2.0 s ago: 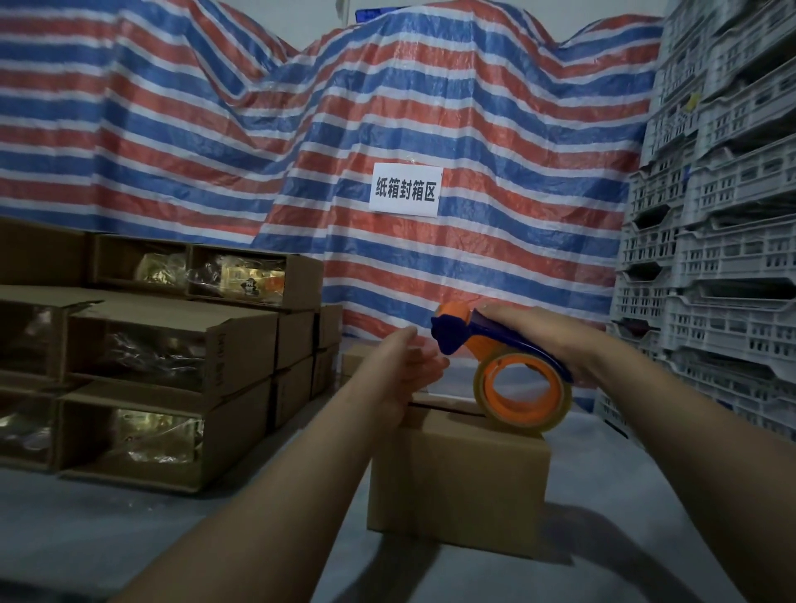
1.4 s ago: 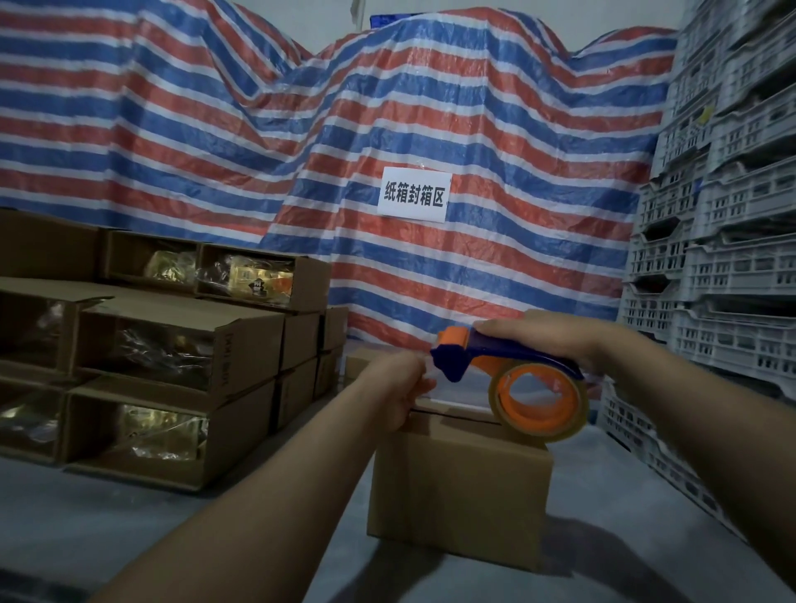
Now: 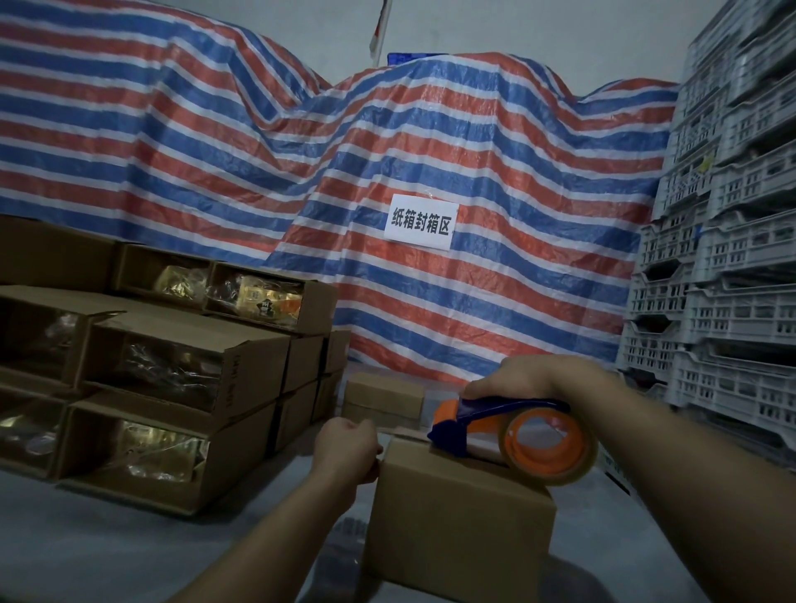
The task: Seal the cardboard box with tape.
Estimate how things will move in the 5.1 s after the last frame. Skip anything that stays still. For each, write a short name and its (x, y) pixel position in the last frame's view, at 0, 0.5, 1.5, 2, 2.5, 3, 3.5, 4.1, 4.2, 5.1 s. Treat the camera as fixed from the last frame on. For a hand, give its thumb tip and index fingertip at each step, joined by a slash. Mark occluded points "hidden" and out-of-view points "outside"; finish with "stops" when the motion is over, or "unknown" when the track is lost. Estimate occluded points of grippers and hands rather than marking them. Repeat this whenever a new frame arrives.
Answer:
orange and blue tape dispenser: (519, 435) (515, 435) (505, 434) (512, 428) (602, 466) (611, 502) (607, 506) (636, 514) (611, 523) (598, 580)
left hand: (366, 428)/(370, 435) (376, 456)/(379, 470) (410, 428)/(400, 450) (402, 430)/(391, 464) (409, 434)/(396, 470) (413, 425)/(395, 418) (568, 526)/(534, 452) (569, 528)/(547, 461) (569, 529)/(552, 460) (571, 528)/(556, 467)
right hand: (455, 387)/(484, 405) (452, 390)/(478, 409) (452, 396)/(474, 412) (463, 386)/(492, 412) (544, 412)/(586, 441) (568, 435)/(591, 465) (580, 445)/(582, 465) (596, 501)/(612, 473) (584, 500)/(623, 490) (559, 404)/(540, 403)

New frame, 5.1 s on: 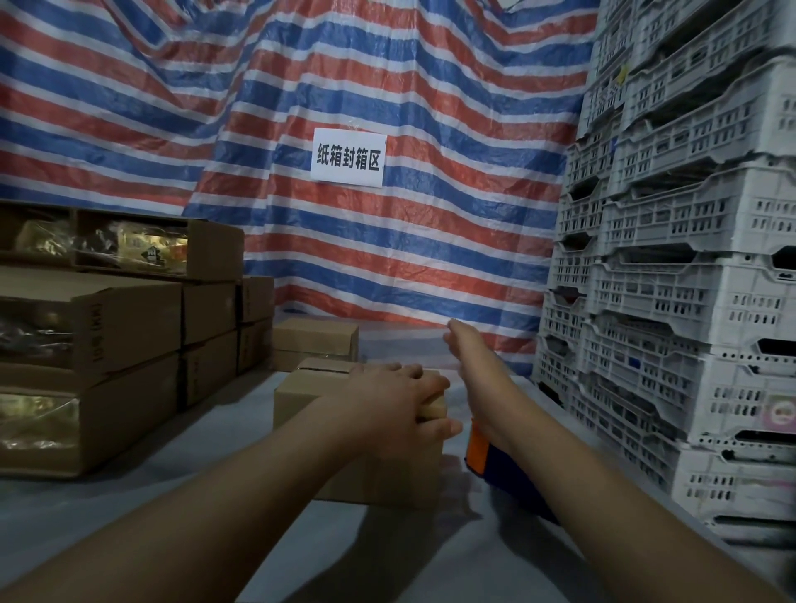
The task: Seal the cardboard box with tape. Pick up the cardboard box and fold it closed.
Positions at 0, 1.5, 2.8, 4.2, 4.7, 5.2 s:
small brown cardboard box: (361, 435) (371, 398) (388, 362) (390, 349) stops
left hand: (458, 422)/(452, 373) (333, 346)/(326, 356) (373, 346)/(362, 325) (330, 309)/(333, 315) (276, 280)/(264, 312) (97, 251)/(98, 264)
right hand: (450, 313)/(439, 317) (408, 360)/(423, 390) (403, 365)/(412, 345) (431, 348)/(436, 345) unknown

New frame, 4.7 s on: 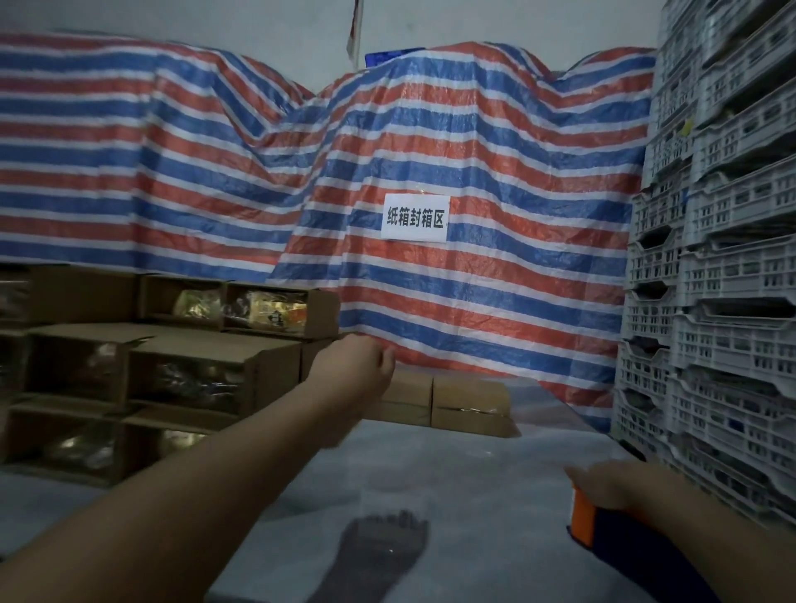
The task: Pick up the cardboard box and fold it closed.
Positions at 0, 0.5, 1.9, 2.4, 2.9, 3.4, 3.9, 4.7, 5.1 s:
small brown cardboard box: (60, 295) (60, 295) (60, 295) (32, 291) (21, 262) (101, 199) (353, 170) (446, 447) (444, 454)
left hand: (394, 346)/(385, 373) (271, 326)/(272, 336) (14, 286)/outside outside outside (29, 135)/(20, 136) (274, 3)/(325, 82) (398, 348)/(419, 363) (377, 363)/(416, 378)

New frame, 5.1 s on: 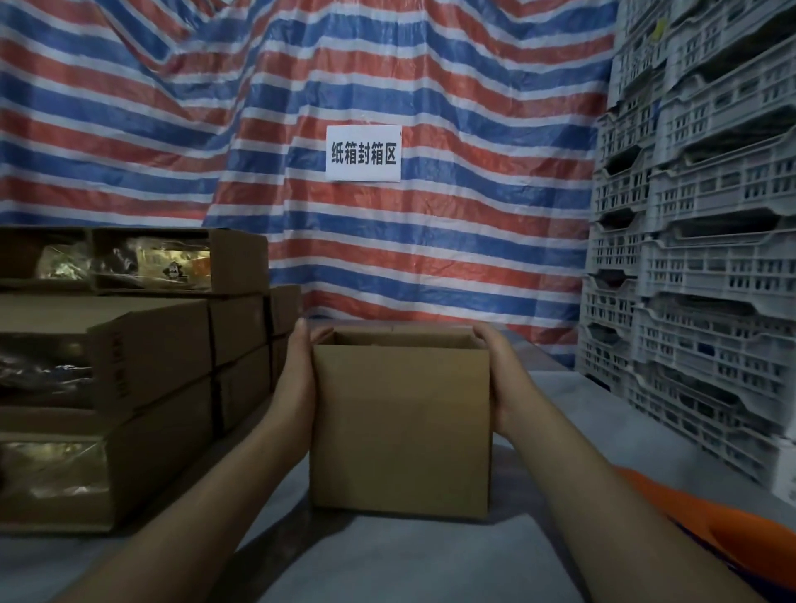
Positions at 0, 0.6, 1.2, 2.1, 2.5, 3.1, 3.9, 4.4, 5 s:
small brown cardboard box: (400, 423) (401, 428) (396, 428) (396, 428) (394, 432) (396, 435) (395, 441) stops
left hand: (303, 316)/(357, 331) (329, 355)/(355, 369) (332, 362)/(351, 371) (303, 324)/(359, 350) (339, 354)/(362, 367) (336, 367)/(323, 326) (336, 362)/(340, 376) (407, 345)/(393, 347) (457, 418)/(439, 372)
right hand: (443, 319)/(436, 336) (472, 332)/(446, 357) (458, 347)/(435, 373) (441, 360)/(437, 377) (440, 359)/(432, 374) (436, 371)/(431, 348) (433, 368)/(424, 372) stops

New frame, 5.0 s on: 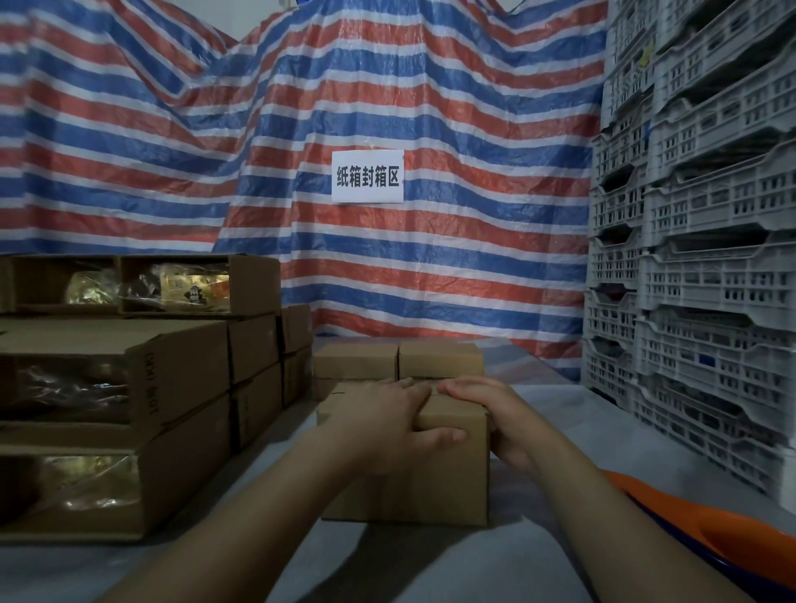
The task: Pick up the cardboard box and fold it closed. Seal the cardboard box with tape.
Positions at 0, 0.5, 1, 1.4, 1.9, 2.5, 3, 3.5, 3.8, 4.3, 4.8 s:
orange and blue tape dispenser: (709, 532) (709, 532) (709, 532) (649, 531) (621, 456) (445, 326) (428, 342) (425, 345) (426, 345) (446, 354) (432, 361)
left hand: (463, 429)/(445, 386) (463, 427)/(437, 389) (464, 427)/(434, 385) (464, 427)/(433, 380) (451, 390)/(433, 382) (363, 325)/(393, 346) (350, 315)/(382, 345) (360, 336)/(372, 344) (360, 356)/(362, 354) (329, 355)/(334, 347) (309, 383)/(314, 397)
right hand: (439, 387)/(433, 391) (526, 402)/(554, 402) (629, 508)/(685, 555) (590, 489)/(652, 520) (598, 409)/(650, 460) (445, 259)/(435, 314) (410, 287)/(412, 324) (403, 290)/(409, 326) (402, 292)/(411, 331) (408, 307)/(419, 334) (398, 343)/(402, 348)

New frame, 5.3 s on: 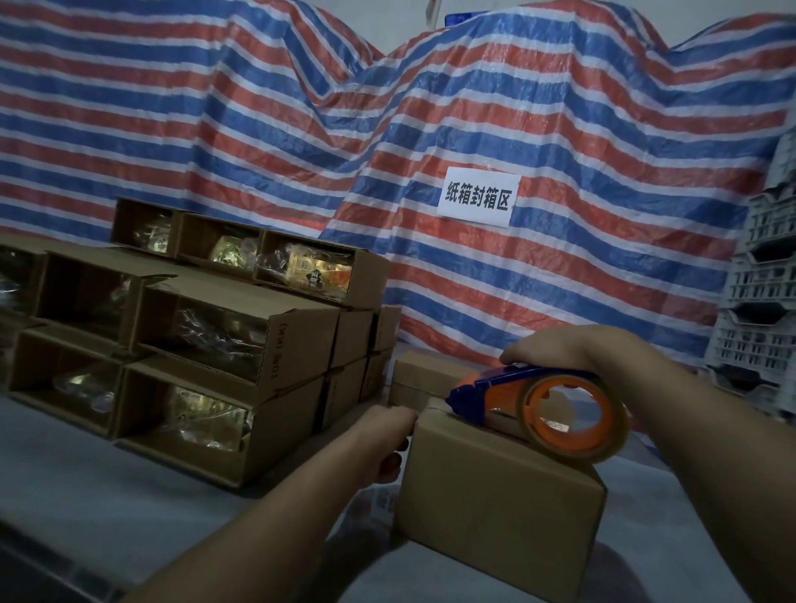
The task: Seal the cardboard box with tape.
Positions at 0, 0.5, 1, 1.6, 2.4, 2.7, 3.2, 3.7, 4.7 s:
orange and blue tape dispenser: (545, 408) (545, 409) (543, 409) (554, 407) (639, 458) (640, 460) (718, 512) (711, 523) (737, 576)
left hand: (415, 418)/(417, 434) (403, 398)/(407, 420) (439, 405)/(419, 431) (440, 405)/(420, 430) (411, 370)/(410, 405) (545, 466)/(508, 430) (550, 472)/(510, 439) (633, 519)/(600, 447) (616, 504)/(594, 444)
right hand: (504, 385)/(499, 381) (502, 379)/(498, 380) (501, 379)/(499, 381) (506, 355)/(523, 381) (581, 388)/(608, 420) (579, 387)/(607, 421) (648, 423)/(677, 465) (654, 436)/(670, 480) (728, 525)/(746, 537)

